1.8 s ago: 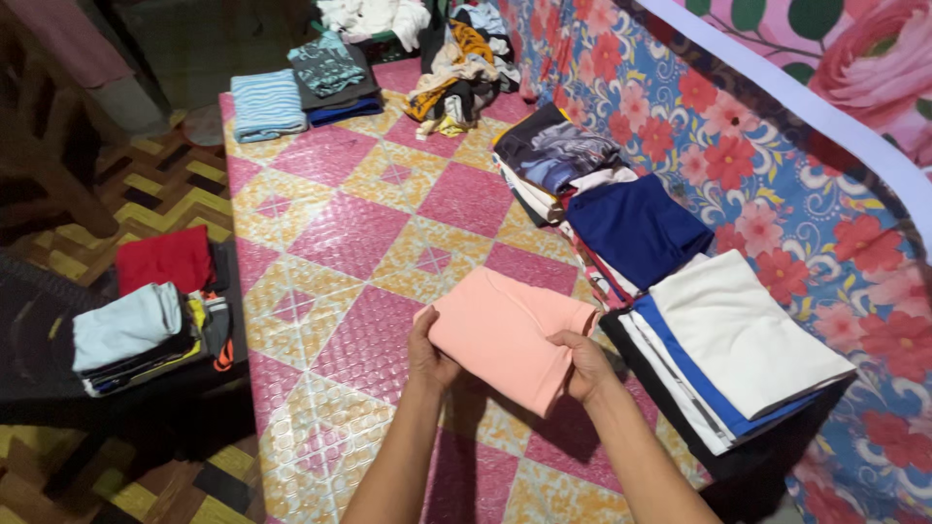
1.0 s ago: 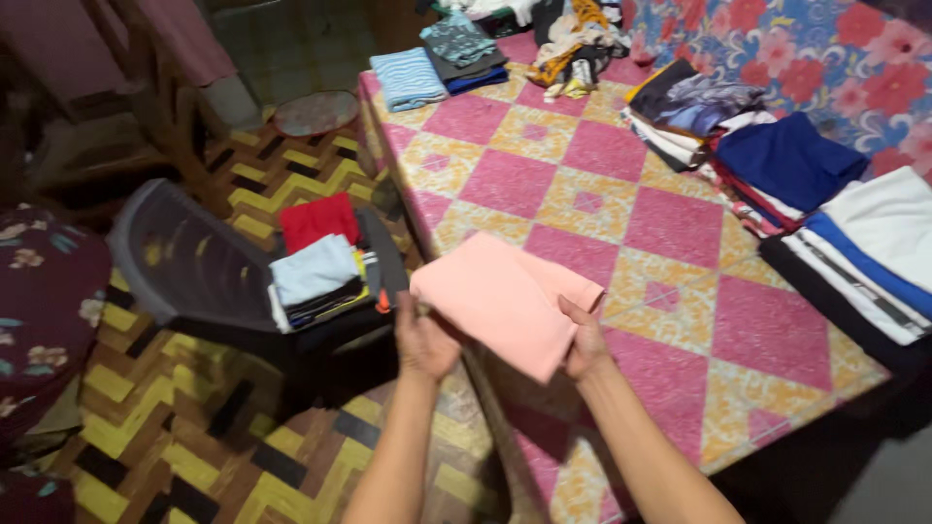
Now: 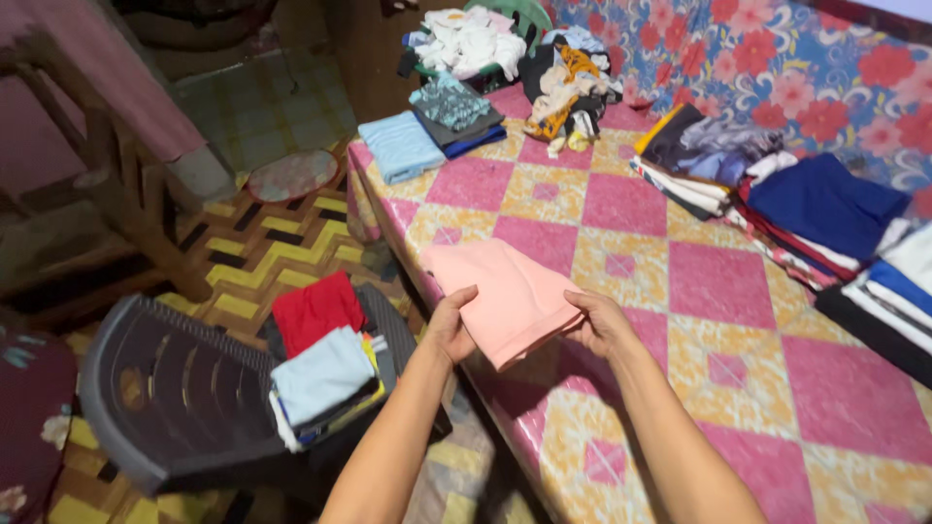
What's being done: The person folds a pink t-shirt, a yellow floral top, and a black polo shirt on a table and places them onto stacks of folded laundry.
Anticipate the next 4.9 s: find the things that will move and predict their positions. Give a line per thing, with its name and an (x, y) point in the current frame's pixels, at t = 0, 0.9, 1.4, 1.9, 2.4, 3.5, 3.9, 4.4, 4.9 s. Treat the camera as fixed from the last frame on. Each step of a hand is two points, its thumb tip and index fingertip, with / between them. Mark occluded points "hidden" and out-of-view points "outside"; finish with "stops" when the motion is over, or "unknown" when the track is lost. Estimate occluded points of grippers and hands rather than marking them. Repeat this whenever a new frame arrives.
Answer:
pink t-shirt: (504, 297) (465, 130) (439, 70) (444, 100) (448, 84) (466, 98) stops
yellow floral top: (564, 92) (564, 92) (564, 92) (564, 92) (564, 92) (708, 253) (730, 322) (717, 337) (689, 336)
left hand: (475, 288)/(499, 287) (453, 156)/(440, 138) (430, 96)/(417, 81) (439, 119)/(431, 122) (460, 121)/(446, 105) (673, 150)/(677, 158) (726, 230)/(723, 234) (773, 229)/(772, 235) (661, 319)/(652, 268)
right hand: (569, 292)/(558, 290) (517, 145)/(515, 152) (486, 98)/(484, 97) (481, 130)/(483, 133) (489, 125)/(495, 122) (805, 131)/(783, 144) (876, 284)/(877, 286) (769, 340)/(794, 305) (774, 270)/(743, 266)

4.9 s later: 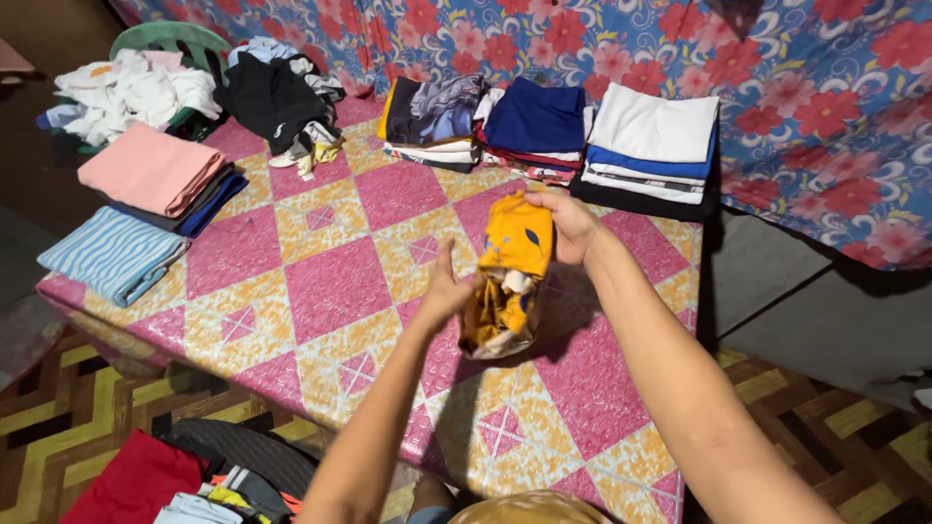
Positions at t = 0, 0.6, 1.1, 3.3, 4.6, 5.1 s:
yellow floral top: (508, 274) (524, 268) (520, 293) (588, 265) (500, 298) (493, 316)
left hand: (478, 281)/(446, 240) (459, 255)/(486, 250) (510, 253)/(538, 254) (538, 273)/(511, 278) (404, 350)/(391, 360) (398, 289)/(393, 287)
right hand: (528, 196)/(507, 205) (588, 228)/(565, 231) (577, 253)/(529, 260) (756, 79)/(733, 93) (629, 342)/(632, 349) (584, 263)/(590, 269)

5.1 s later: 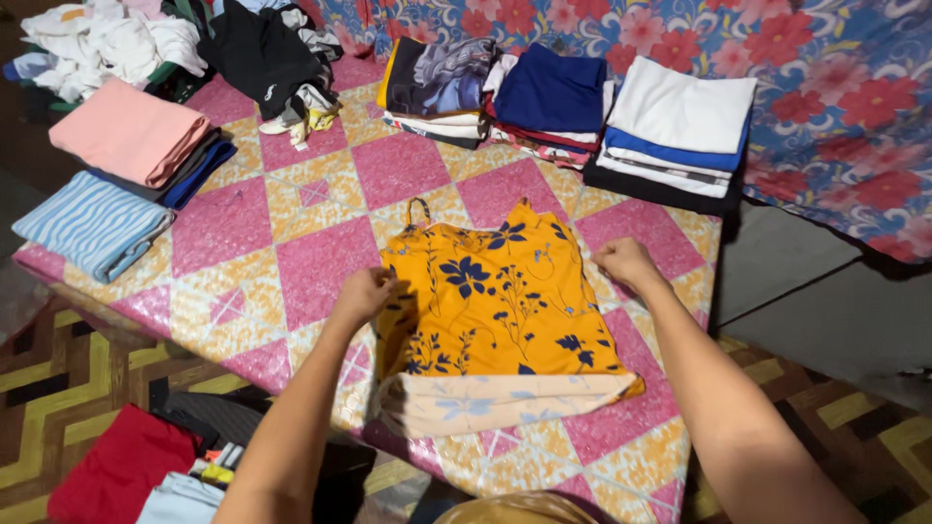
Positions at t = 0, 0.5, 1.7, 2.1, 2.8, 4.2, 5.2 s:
yellow floral top: (495, 313) (499, 323) (493, 330) (504, 344) (505, 346) (505, 339) (562, 194)
left hand: (396, 283)/(390, 279) (399, 243)/(397, 245) (418, 277)/(413, 279) (426, 272)/(428, 269) (393, 332)/(399, 318) (400, 294)/(396, 293) (480, 202)/(484, 182)
right hand: (594, 260)/(600, 267) (548, 227)/(552, 225) (529, 247)/(535, 232) (539, 254)/(535, 253) (590, 294)/(585, 295) (579, 276)/(585, 270) (643, 140)/(622, 122)

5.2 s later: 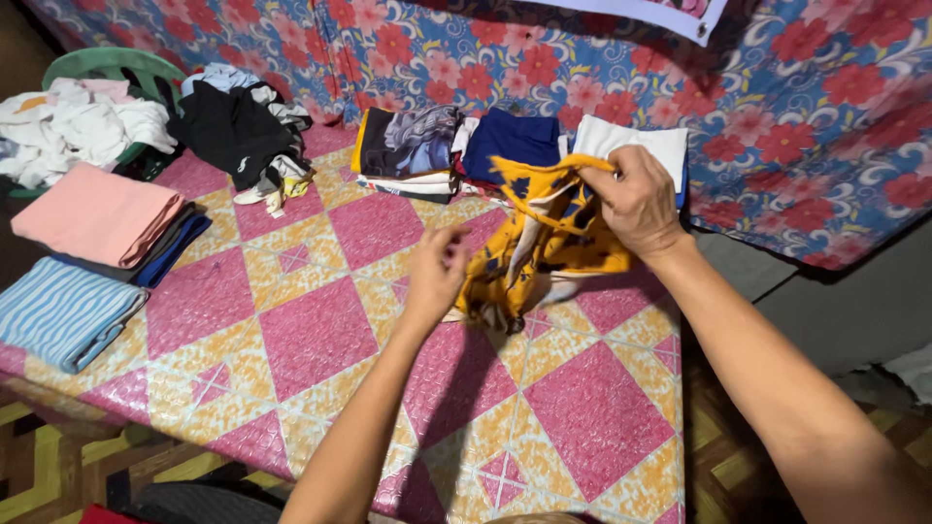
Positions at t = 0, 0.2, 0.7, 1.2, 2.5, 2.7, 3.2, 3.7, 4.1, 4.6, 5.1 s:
yellow floral top: (536, 236) (534, 248) (532, 266) (499, 261) (477, 257) (481, 262) (492, 262) (477, 251) (488, 255) (484, 263) (503, 235)
left hand: (462, 249)/(463, 230) (511, 238)/(489, 193) (534, 231)/(519, 206) (454, 194)/(459, 190) (463, 177)/(456, 179) (467, 202)/(471, 197) (502, 245)/(481, 246) (445, 178)/(421, 179) (464, 181)/(456, 158) (479, 168)/(474, 137) (432, 305)/(426, 296)
right hand: (600, 184)/(580, 170) (606, 180)/(588, 165) (571, 195)/(564, 178) (568, 210)/(548, 206) (535, 185)/(533, 181) (522, 173)/(517, 173) (523, 156)/(537, 153) (546, 189)/(555, 178) (557, 201)/(571, 193) (499, 170)/(489, 166) (502, 110)/(496, 114)

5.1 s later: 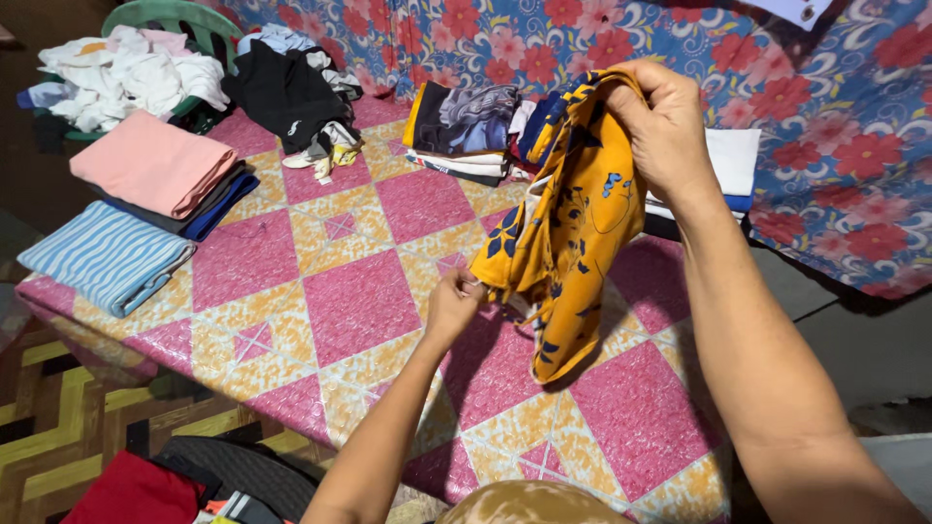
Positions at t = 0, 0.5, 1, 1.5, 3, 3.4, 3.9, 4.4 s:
yellow floral top: (571, 221) (599, 239) (613, 233) (619, 239) (526, 277) (555, 247) (554, 247) (561, 267)
left hand: (480, 286)/(473, 277) (509, 246)/(502, 213) (496, 252)/(498, 246) (576, 312)/(555, 300) (536, 195)/(552, 165) (505, 299)/(512, 276) (508, 230)/(505, 204) (530, 290)/(503, 258)
right hand: (606, 88)/(596, 92) (649, 112)/(639, 116) (674, 101)/(663, 106) (651, 111)/(644, 115) (539, 205)/(535, 193) (569, 167)/(555, 170) (568, 161)/(557, 174) (577, 169)/(568, 176)

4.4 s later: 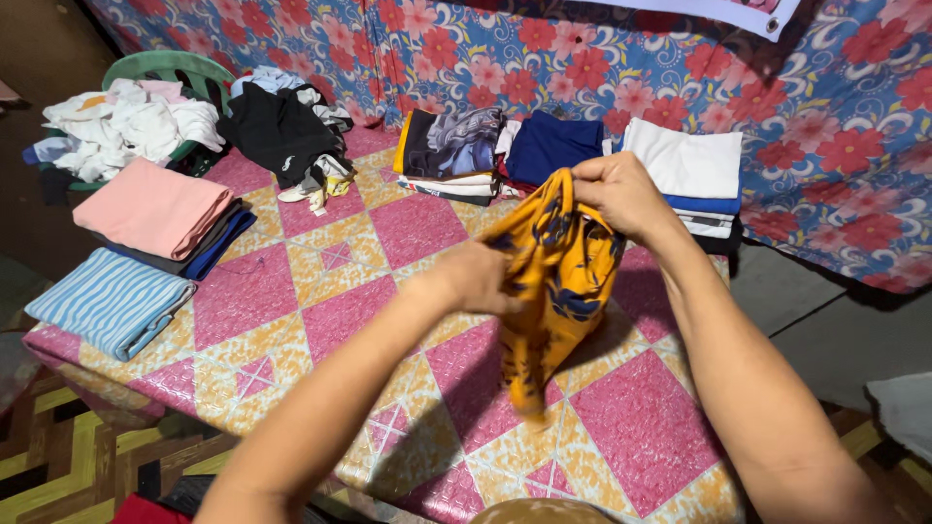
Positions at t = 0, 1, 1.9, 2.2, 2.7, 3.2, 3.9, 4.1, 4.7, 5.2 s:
yellow floral top: (553, 284) (529, 265) (470, 280) (472, 297) (481, 323) (479, 323) (485, 326) (484, 336) (480, 344) (479, 348)
left hand: (524, 309)/(496, 278) (433, 162)/(440, 168) (402, 363)/(415, 349) (412, 392)/(420, 379) (488, 427)/(494, 423) (437, 356)/(411, 324) (442, 441)/(456, 415) (448, 445)/(451, 426) (367, 364)/(351, 354) (375, 343)/(374, 342)
right hand: (562, 188)/(555, 195) (705, 156)/(682, 131) (586, 329)/(570, 325) (586, 369)/(576, 359) (618, 348)/(616, 336) (533, 364)/(537, 336) (523, 437)/(515, 411) (543, 435)/(539, 428) (540, 400)/(540, 386) (475, 448)/(489, 393)

